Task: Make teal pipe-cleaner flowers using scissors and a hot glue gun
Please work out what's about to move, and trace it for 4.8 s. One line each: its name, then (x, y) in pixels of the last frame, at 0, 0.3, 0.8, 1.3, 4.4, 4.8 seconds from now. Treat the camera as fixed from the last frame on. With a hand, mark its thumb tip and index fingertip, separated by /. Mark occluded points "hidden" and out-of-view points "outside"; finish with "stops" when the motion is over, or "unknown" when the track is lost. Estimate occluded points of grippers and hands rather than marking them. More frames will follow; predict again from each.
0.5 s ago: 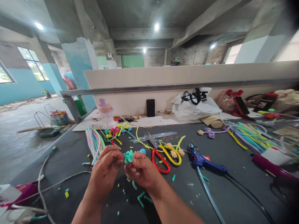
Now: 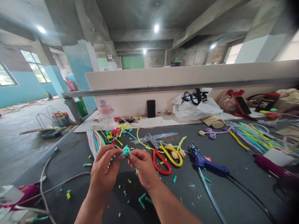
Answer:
teal pipe-cleaner flower: (126, 151) (126, 151) (126, 151) (125, 151) (109, 146) (118, 147)
left hand: (119, 156)/(122, 153) (120, 155)/(122, 155) (122, 156)/(123, 155) (121, 155)/(121, 155) (113, 150)/(112, 153) (123, 152)/(119, 155)
right hand: (128, 155)/(128, 160) (126, 157)/(127, 162) (126, 156)/(125, 160) (126, 156)/(124, 157) (119, 160)/(124, 157) (195, 141)/(197, 129)

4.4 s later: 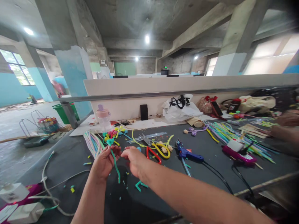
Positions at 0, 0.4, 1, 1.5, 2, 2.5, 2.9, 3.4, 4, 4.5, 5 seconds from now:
teal pipe-cleaner flower: (110, 142) (118, 143) (127, 140) (135, 144) (131, 145) (135, 147) (135, 147) (136, 148) (137, 149) stops
left hand: (114, 146)/(113, 148) (123, 146)/(119, 150) (129, 143)/(128, 148) (136, 147)/(137, 152) (134, 147)/(137, 151) (136, 149)/(140, 157) (137, 151)/(140, 158) (138, 149)/(139, 160) (139, 150)/(141, 161) (137, 150)/(142, 160) (135, 152)/(140, 160)
right hand: (119, 152)/(124, 150) (177, 134)/(178, 126) (161, 126)/(158, 121) (137, 147)/(138, 142) (136, 148)/(136, 144) (138, 148)/(134, 142) (139, 145)/(136, 144) (138, 148)/(137, 149) (139, 148)/(139, 149) (139, 148)/(138, 149) (180, 135)/(176, 134)

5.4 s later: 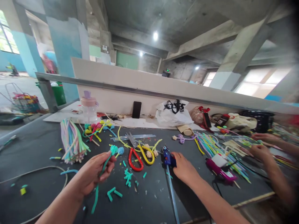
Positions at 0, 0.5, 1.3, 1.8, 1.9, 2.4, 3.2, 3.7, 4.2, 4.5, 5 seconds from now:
teal pipe-cleaner flower: (114, 150) (115, 150) (117, 151) (117, 151) (117, 151) (119, 152) (125, 157) (122, 155) (122, 155) (125, 157) (128, 158)
blue hot glue gun: (167, 159) (159, 165) (138, 171) (137, 172) (137, 172) (145, 151) (137, 152) (169, 147) (167, 153) stops
left hand: (112, 152)/(114, 161) (111, 152)/(111, 161) (113, 152)/(113, 164) (114, 152)/(113, 165) (114, 152)/(112, 165) (117, 154)/(117, 167) (122, 158)/(122, 173) (120, 156)/(119, 170) (120, 158)/(118, 171) (122, 159)/(122, 172) (123, 160)/(126, 171)
right hand: (178, 168)/(171, 155) (152, 169)/(153, 159) (133, 174)/(135, 175) unknown

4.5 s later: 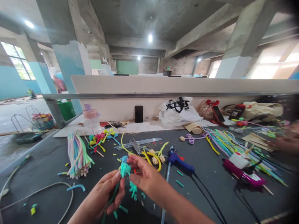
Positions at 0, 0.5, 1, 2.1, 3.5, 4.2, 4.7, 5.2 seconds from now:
left hand: (121, 172)/(123, 186) (124, 172)/(128, 184) (126, 172)/(126, 184) (132, 175)/(124, 187) (126, 172)/(123, 183) (126, 170)/(123, 180) (128, 172)/(125, 182) (128, 172)/(126, 177)
right hand: (132, 174)/(131, 155) (130, 173)/(124, 163) (125, 180)/(124, 166) (130, 170)/(129, 169) (129, 168)/(128, 168) (130, 167)/(127, 167) (128, 167)/(128, 168) (129, 165)/(130, 166)

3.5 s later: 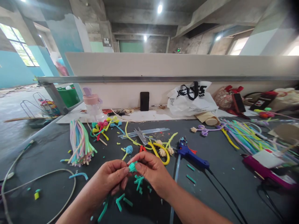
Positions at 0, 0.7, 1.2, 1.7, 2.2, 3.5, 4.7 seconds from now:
teal pipe-cleaner flower: (132, 167) (132, 165) (133, 166) (134, 164) (133, 165) (133, 166) (131, 185)
left hand: (130, 167)/(127, 178) (131, 165)/(127, 176) (132, 168)/(129, 178) (132, 167)/(130, 172) (130, 169)/(131, 170) (131, 171)/(129, 170) (131, 178)/(126, 186)
right hand: (134, 165)/(132, 164) (135, 164)/(131, 162) (133, 163)/(132, 163) (134, 160)/(135, 160) (132, 161)/(134, 161) (134, 173)/(132, 161) (132, 181)/(130, 180)

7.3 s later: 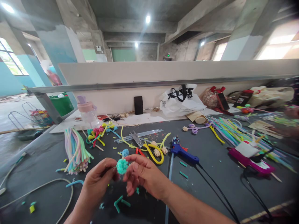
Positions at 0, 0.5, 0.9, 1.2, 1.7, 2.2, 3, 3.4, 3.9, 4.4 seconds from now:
teal pipe-cleaner flower: (122, 166) (129, 169) (129, 171) (120, 166) (127, 164) (126, 163) (128, 166) stops
left hand: (118, 168)/(118, 171) (119, 174)/(124, 172) (121, 174)/(125, 174) (119, 169)/(119, 171) (126, 169)/(125, 167) (125, 170)/(124, 173) (127, 172)/(127, 181) (127, 169)/(127, 179) (125, 170)/(121, 183) (124, 171)/(120, 182)
right hand: (135, 164)/(125, 161) (130, 172)/(125, 166) (133, 173)/(125, 165) (137, 167)/(127, 154) (133, 163)/(129, 159) (132, 164)/(127, 162) (129, 170)/(125, 158) (127, 169)/(125, 160) (129, 170)/(127, 164) (130, 168)/(130, 168)

